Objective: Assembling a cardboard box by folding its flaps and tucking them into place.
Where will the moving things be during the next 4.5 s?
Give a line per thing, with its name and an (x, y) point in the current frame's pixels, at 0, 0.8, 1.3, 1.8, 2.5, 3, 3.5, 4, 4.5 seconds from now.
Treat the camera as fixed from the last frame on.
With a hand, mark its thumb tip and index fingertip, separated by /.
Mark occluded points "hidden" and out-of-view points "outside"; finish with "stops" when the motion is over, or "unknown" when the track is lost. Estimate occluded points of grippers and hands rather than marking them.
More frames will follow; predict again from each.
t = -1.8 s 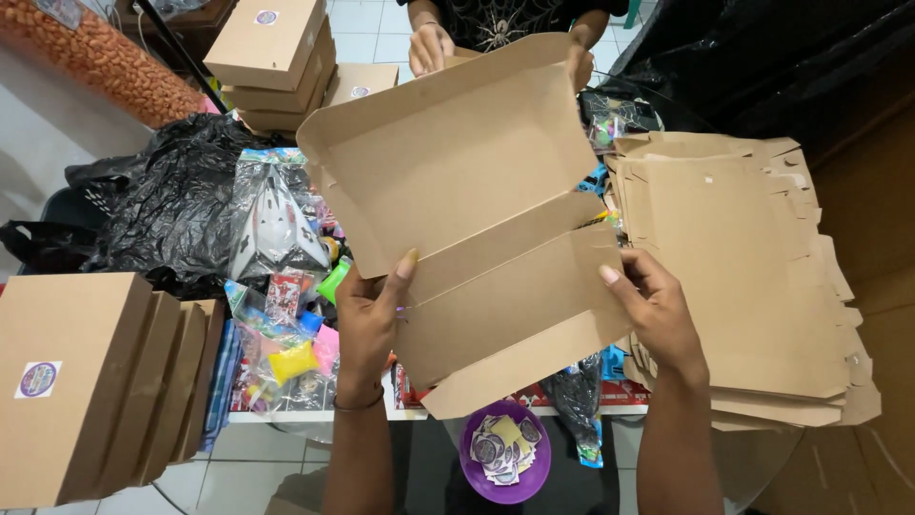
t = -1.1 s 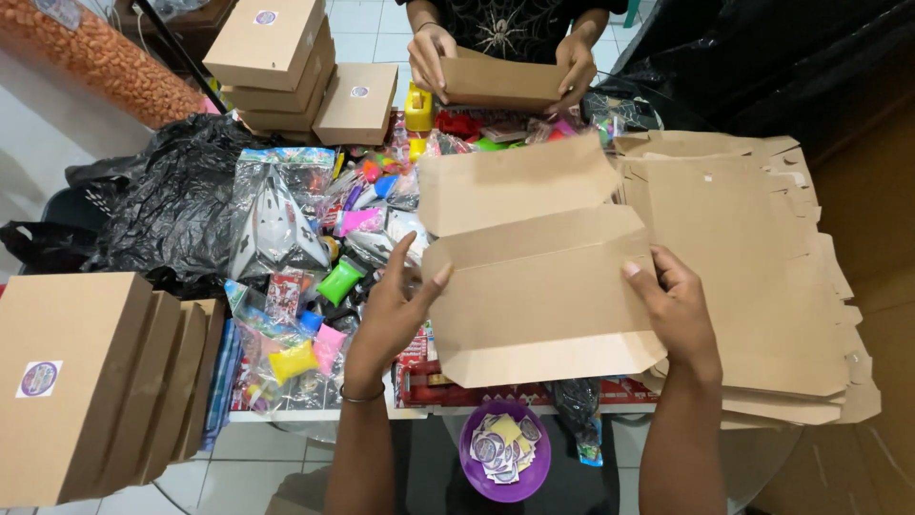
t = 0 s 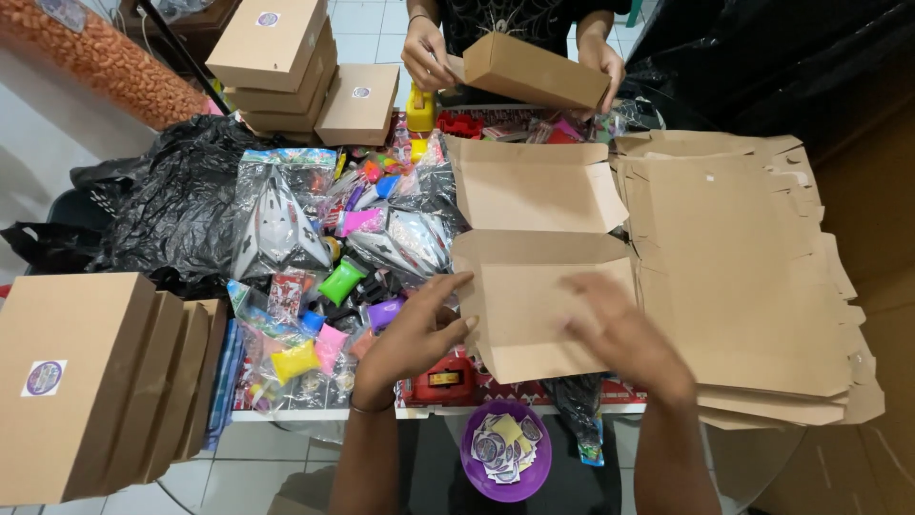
left hand: (463, 327)/(473, 277) (477, 332)/(477, 265) (488, 340)/(491, 271) (492, 341)/(490, 271) (494, 340)/(492, 272) (493, 337)/(491, 272) (486, 327)/(490, 277) (487, 330)/(501, 279) (494, 333)/(496, 286)
right hand: (563, 316)/(563, 283) (512, 346)/(498, 315) (511, 334)/(501, 306) (517, 334)/(506, 307) (521, 328)/(517, 299) stops

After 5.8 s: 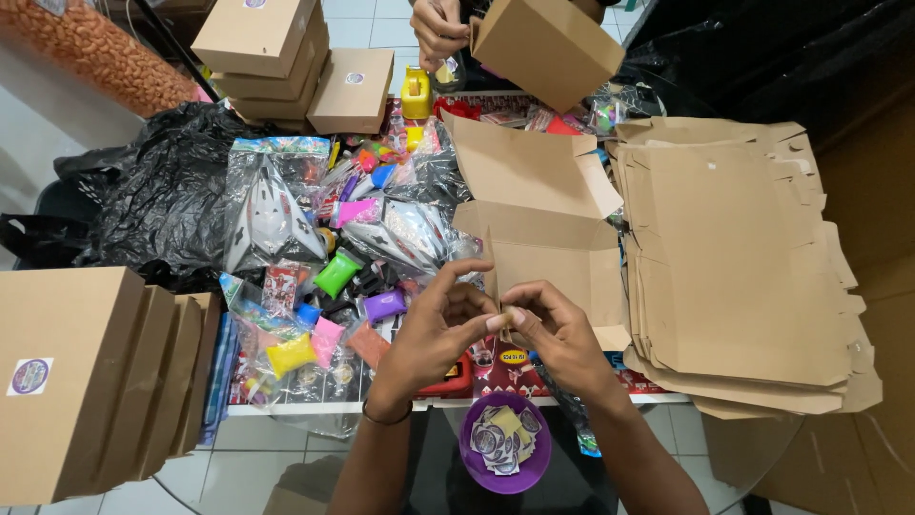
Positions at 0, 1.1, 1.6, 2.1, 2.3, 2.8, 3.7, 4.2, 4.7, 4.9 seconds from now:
brown cardboard box with hinged lid: (539, 227) (538, 221) (542, 219) (543, 221) (542, 220) (544, 222) (529, 224) (507, 228) (500, 235) (494, 233)
left hand: (502, 324)/(493, 267) (511, 338)/(479, 271) (512, 347)/(492, 310) (517, 349)/(496, 310) (515, 348)/(492, 311) (515, 350)/(496, 309) (462, 314)/(453, 301) (403, 299)/(399, 276) (517, 355)/(524, 311) (588, 381)/(589, 349)
right hand: (515, 311)/(502, 294) (511, 319)/(499, 302) (514, 317)/(506, 315) (514, 317)/(504, 316) (513, 324)/(506, 315) (514, 327)/(509, 315) (514, 313)/(507, 287) (593, 286)/(607, 236) (587, 282)/(598, 230) (576, 286)/(592, 234)

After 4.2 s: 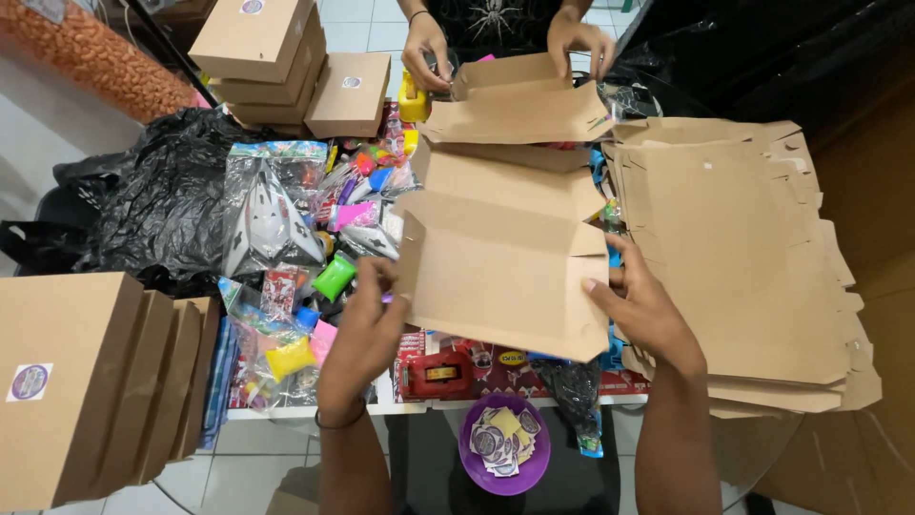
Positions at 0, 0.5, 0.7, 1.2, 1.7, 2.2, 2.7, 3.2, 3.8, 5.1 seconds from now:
brown cardboard box with hinged lid: (503, 226) (496, 233) (491, 232) (485, 222) (479, 221) (476, 220) (472, 222) (471, 221) (471, 222) (463, 221)
left hand: (399, 298)/(395, 275) (514, 353)/(520, 309) (585, 379)/(586, 346) (535, 313)/(538, 302) (523, 303)/(520, 292) (526, 328)/(540, 303) (523, 318)/(537, 298) (519, 317)/(534, 294) (519, 327)/(533, 293) (514, 319)/(523, 281)
right hand: (590, 283)/(603, 234) (583, 279)/(594, 228) (572, 284)/(589, 232) (563, 299)/(594, 224) (555, 312)/(587, 227) (549, 304)/(582, 230) (540, 309)/(567, 235) (539, 305)/(565, 234) stops

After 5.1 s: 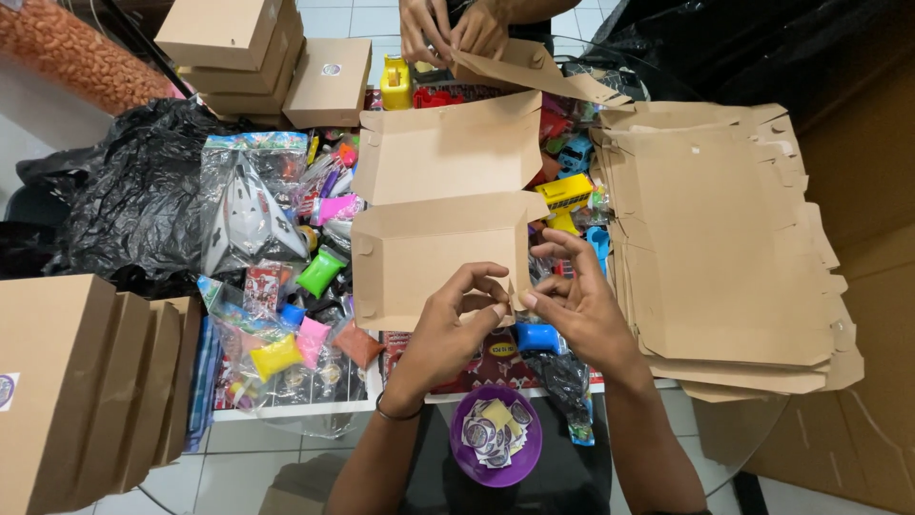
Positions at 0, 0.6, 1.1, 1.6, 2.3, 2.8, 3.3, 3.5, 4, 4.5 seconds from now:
right hand: (525, 296)/(544, 230) (521, 299)/(534, 240) (527, 296)/(531, 247) (526, 297)/(533, 250) (526, 299)/(530, 251) (527, 298)/(525, 255) (522, 301)/(522, 260) (512, 305)/(518, 264) (532, 305)/(528, 265) (531, 309)/(529, 259)

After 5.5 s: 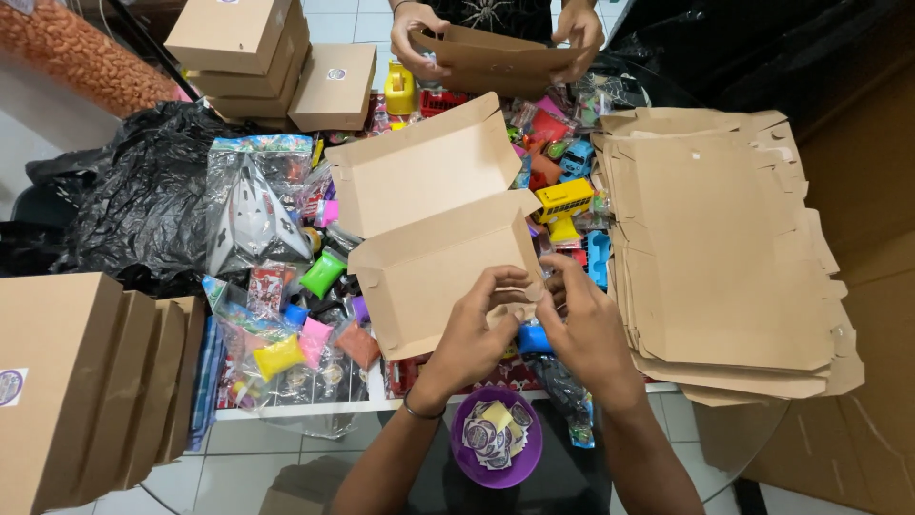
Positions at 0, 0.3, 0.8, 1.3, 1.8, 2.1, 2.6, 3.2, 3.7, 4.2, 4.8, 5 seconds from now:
brown cardboard box with hinged lid: (440, 225) (439, 228) (472, 223) (474, 217) (489, 218) (489, 223) (507, 230) (539, 230) (541, 239) stops
left hand: (517, 313)/(528, 270) (520, 313)/(528, 273) (404, 258)/(392, 258) (428, 281)/(419, 259) (430, 267)/(399, 229) (431, 262)/(389, 230) (437, 269)/(437, 233) (481, 278)/(486, 245) (476, 263)/(470, 243) stops
right hand: (548, 292)/(542, 256) (543, 296)/(539, 258) (589, 275)/(589, 243) (588, 275)/(586, 256) (585, 291)/(587, 277) (586, 288)/(589, 277) (580, 262)/(591, 252) (483, 255)/(471, 229) (494, 266)/(497, 235) (497, 261)/(489, 261) (497, 266)/(494, 269) (497, 268)/(495, 269)

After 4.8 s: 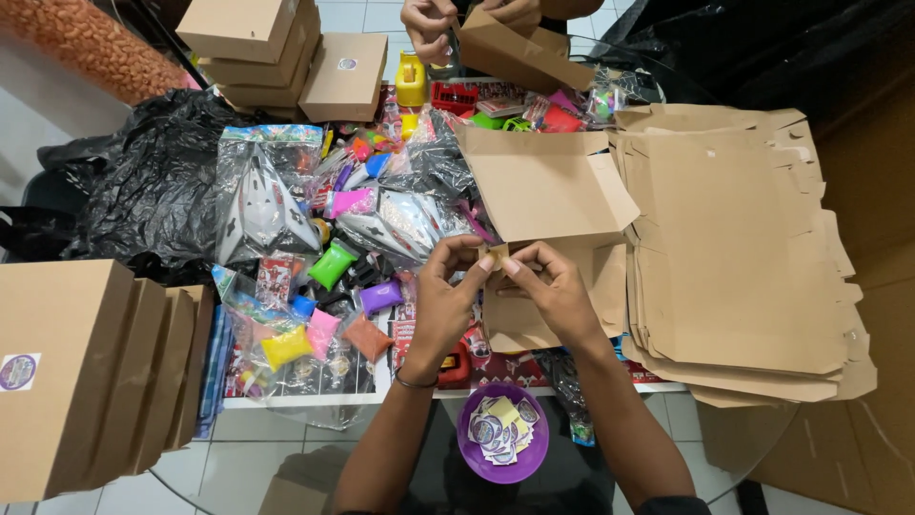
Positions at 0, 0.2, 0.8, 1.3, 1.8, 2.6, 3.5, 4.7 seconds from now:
brown cardboard box with hinged lid: (555, 243) (555, 243) (558, 244) (555, 242) (554, 243) (557, 243) (557, 242) (497, 215)
left hand: (494, 259)/(484, 240) (493, 260)/(483, 241) (488, 259)/(490, 241) (494, 262)/(492, 241) (502, 265)/(495, 242) (518, 271)/(506, 244) (525, 277)/(514, 243) (414, 242)/(430, 233)
right hand: (510, 263)/(506, 266) (509, 264)/(507, 265) (507, 269)/(508, 257) (516, 260)/(506, 256) (512, 259)/(502, 259) (524, 260)/(511, 254) (518, 264)/(508, 256) (582, 240)/(599, 210)

